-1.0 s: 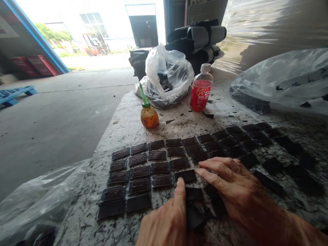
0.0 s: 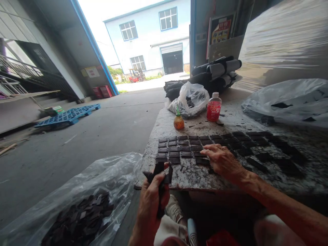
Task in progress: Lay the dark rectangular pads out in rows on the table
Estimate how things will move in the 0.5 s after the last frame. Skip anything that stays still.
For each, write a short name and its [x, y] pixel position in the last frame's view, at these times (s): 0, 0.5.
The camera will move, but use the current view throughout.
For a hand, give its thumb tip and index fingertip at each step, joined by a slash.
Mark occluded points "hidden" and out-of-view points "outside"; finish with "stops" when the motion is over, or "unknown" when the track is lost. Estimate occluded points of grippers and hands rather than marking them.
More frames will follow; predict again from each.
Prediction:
bunch of dark rectangular pads: [160, 179] [176, 165]
dark rectangular pad: [203, 162] [189, 168]
left hand: [164, 169]/[168, 167] [181, 160]/[184, 162]
right hand: [201, 159]/[199, 155] [187, 164]/[185, 163]

